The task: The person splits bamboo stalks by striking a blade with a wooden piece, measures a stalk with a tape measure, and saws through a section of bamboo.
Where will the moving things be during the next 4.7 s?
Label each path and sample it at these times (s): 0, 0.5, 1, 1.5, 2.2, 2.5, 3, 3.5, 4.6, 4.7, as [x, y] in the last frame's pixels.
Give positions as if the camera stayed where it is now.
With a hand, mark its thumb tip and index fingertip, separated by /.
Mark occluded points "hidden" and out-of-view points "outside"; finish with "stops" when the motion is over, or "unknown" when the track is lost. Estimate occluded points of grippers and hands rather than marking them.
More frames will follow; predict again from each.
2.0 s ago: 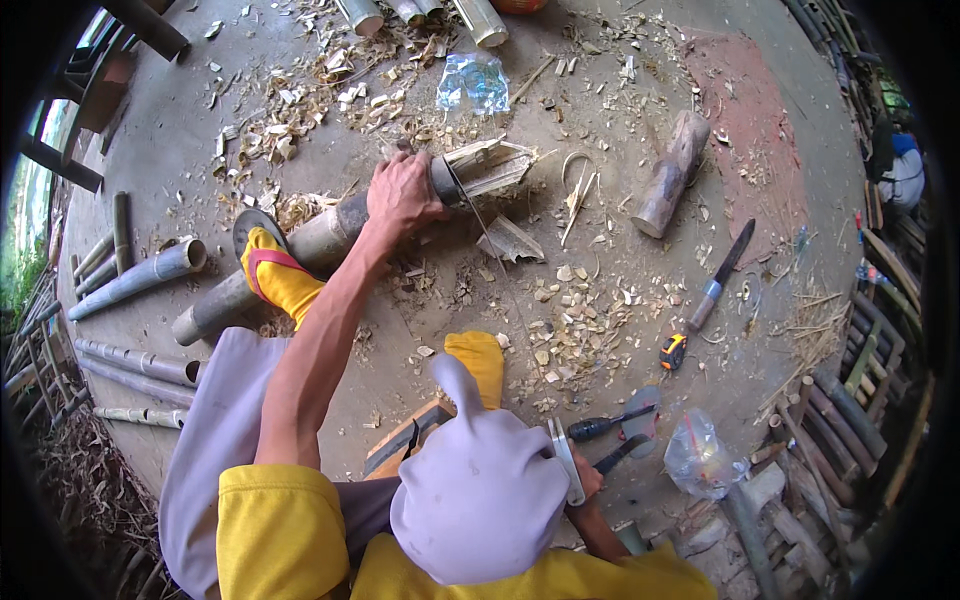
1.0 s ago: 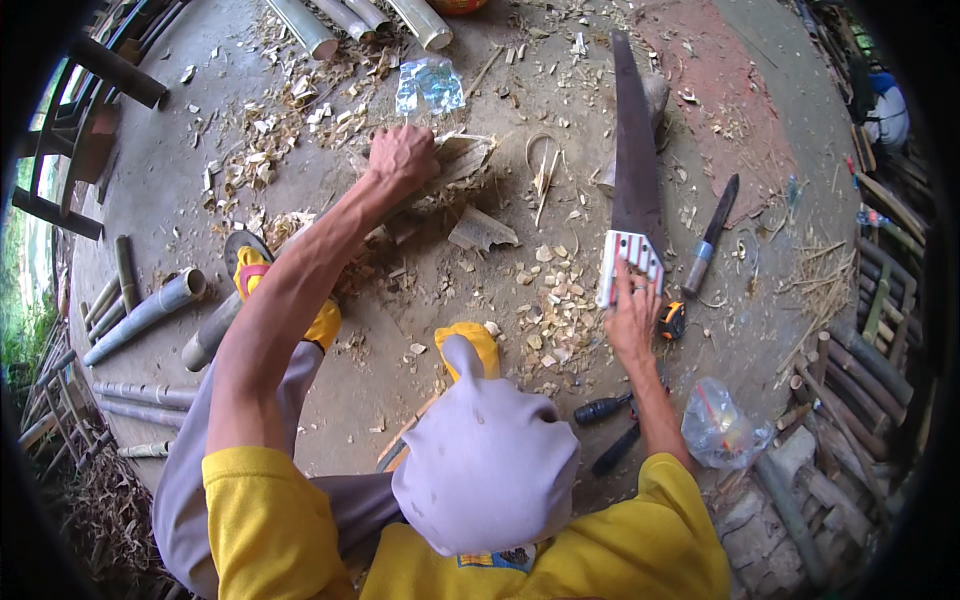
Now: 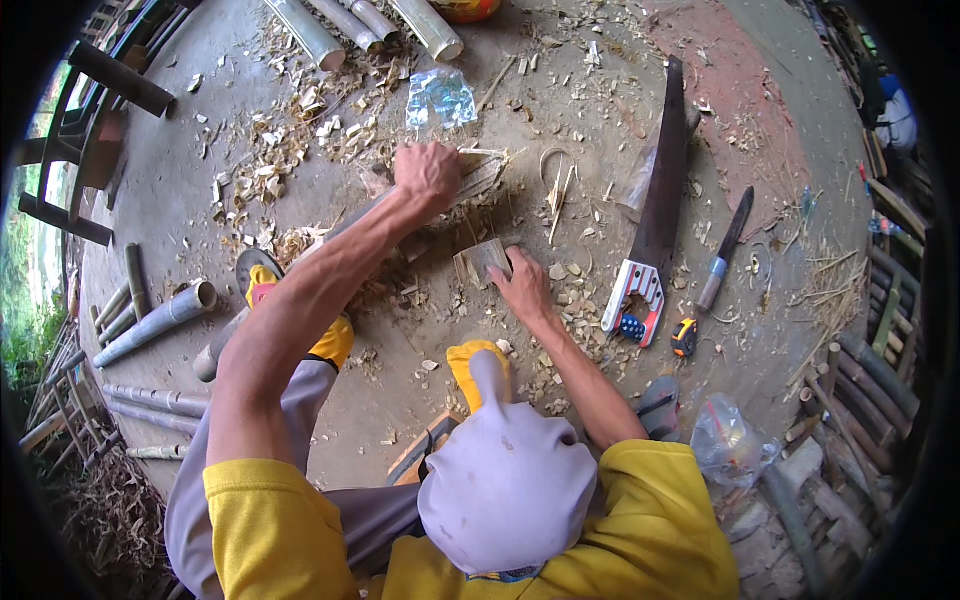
hand saw with white handle: [660, 213] [660, 213] [660, 213] [660, 213] [660, 213] [660, 213] [664, 216] [533, 302] [454, 222] [456, 229]
thick gray bamboo stalk: [339, 244] [352, 249] [331, 261] [331, 261] [322, 266] [327, 263] [323, 265] [335, 269] [346, 264] [343, 264]
short curved bamboo offcut: [482, 262] [485, 262] [496, 263] [515, 300] hidden hidden hidden hidden hidden hidden
thin bamboo sliver: [480, 153] [461, 161] [453, 253] [466, 255] [483, 258] stops
jagged split bamboo end: [474, 175] [469, 172] [459, 172] [459, 172] [461, 169] [458, 171] [473, 177] [480, 196] [493, 200] [488, 198]
left hand: [442, 172]/[431, 176] [432, 187]/[415, 189] [423, 295]/[412, 285] [486, 238]/[469, 218] [412, 250]/[388, 198] [372, 255]/[361, 212] [390, 260]/[379, 205] [431, 251]/[409, 198] [434, 241]/[419, 198] [428, 243]/[414, 201]
right hand: [490, 270]/[506, 257] [494, 270]/[510, 256] [500, 267]/[503, 255] [529, 284]/[518, 280] [570, 193]/[572, 173] [591, 357]/[608, 326] [611, 326]/[625, 304] [555, 392]/[571, 392] [483, 329]/[494, 317] [487, 346]/[496, 323]

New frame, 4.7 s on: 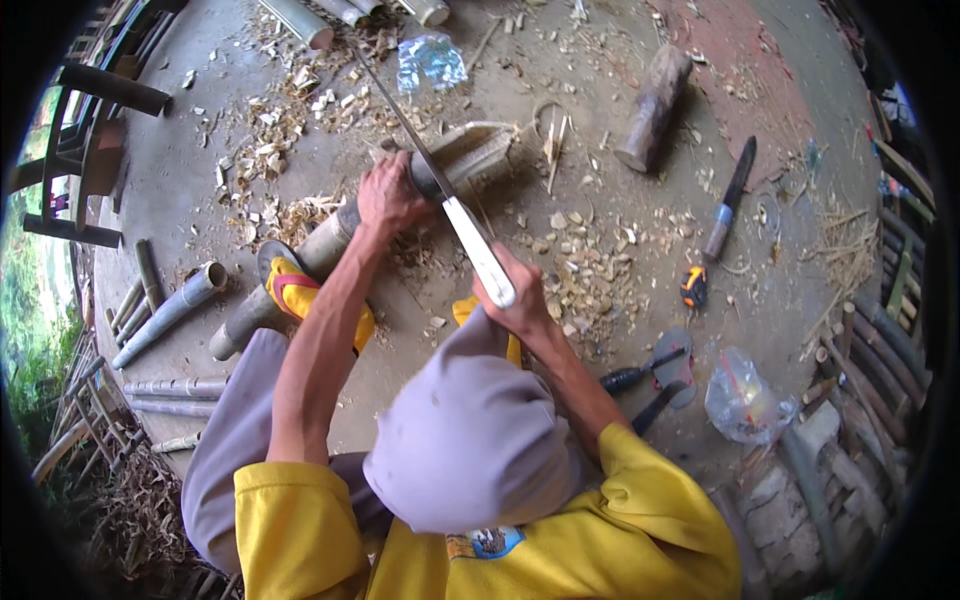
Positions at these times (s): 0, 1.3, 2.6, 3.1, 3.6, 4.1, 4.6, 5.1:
hand saw with white handle: [441, 180] [447, 181] [497, 294] [485, 268] [492, 269] [492, 269] [499, 275] [500, 274]
right hand: [486, 298]/[494, 274] [495, 294]/[499, 284] [562, 424]/[568, 399] [549, 396]/[561, 357] [552, 393]/[562, 355] [552, 380]/[564, 344] [556, 386]/[568, 355] [561, 383]/[570, 351]

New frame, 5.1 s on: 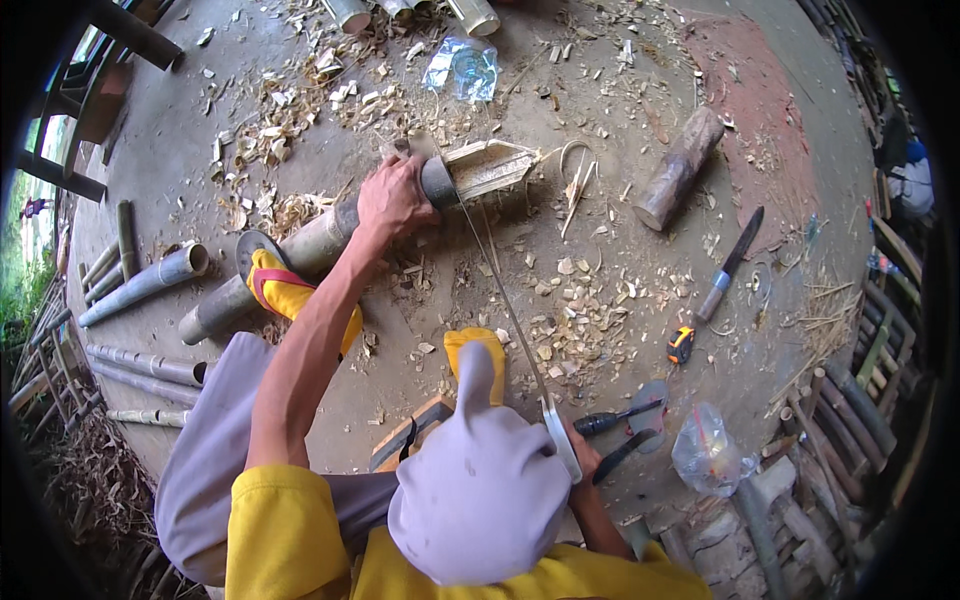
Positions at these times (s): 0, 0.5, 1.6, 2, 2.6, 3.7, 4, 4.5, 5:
hand saw with white handle: [516, 322] [514, 329] [512, 299] [482, 246] [475, 202] [480, 269] [461, 218] [466, 240] [446, 190]
thick gray bamboo stalk: [330, 234] [326, 239] [332, 234] [347, 265] [348, 264] [353, 287] [336, 252] [351, 273] [334, 248]
jagged split bamboo end: [492, 168] [487, 169] [495, 168] [514, 217] [514, 213] [519, 253] [499, 191] [509, 236] [494, 191]
left hand: [432, 211]/[422, 171] [432, 213]/[423, 171] [436, 212]/[423, 166] [455, 260]/[442, 205] [456, 257]/[449, 214] [453, 290]/[450, 235] [436, 242]/[427, 188] [441, 279]/[437, 223] [428, 235]/[421, 184]
right hand: [546, 425]/[559, 396] [544, 420]/[555, 394] [536, 384]/[542, 360] [494, 350]/[507, 317] [509, 342]/[518, 306] [499, 363]/[500, 332] [491, 312]/[490, 278] [493, 351]/[494, 319] [483, 307]/[480, 274]

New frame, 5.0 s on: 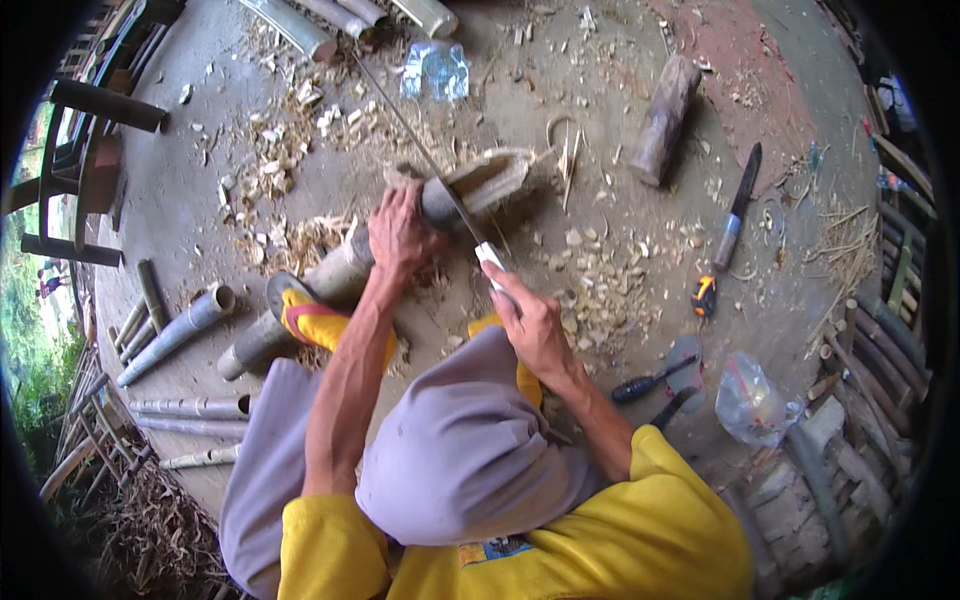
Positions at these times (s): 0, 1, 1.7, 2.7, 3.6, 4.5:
hand saw with white handle: [444, 187] [504, 268] [465, 211] [483, 240] [446, 174] [674, 248]
thick gray bamboo stalk: [353, 262] [361, 262] [367, 250] [351, 232] [351, 241] [278, 327]
jagged split bamboo end: [494, 180] [494, 179] [484, 172] [465, 156] [473, 153] [501, 43]
left hand: [439, 234]/[422, 187] [523, 187]/[518, 159] [521, 183]/[514, 153] [502, 162]/[496, 141] [511, 159]/[502, 137] [547, 41]/[538, 21]
right hand: [500, 291]/[491, 260] [563, 376]/[554, 356] [527, 346]/[518, 320] [548, 363]/[542, 340] [513, 297]/[505, 271] [670, 307]/[687, 282]

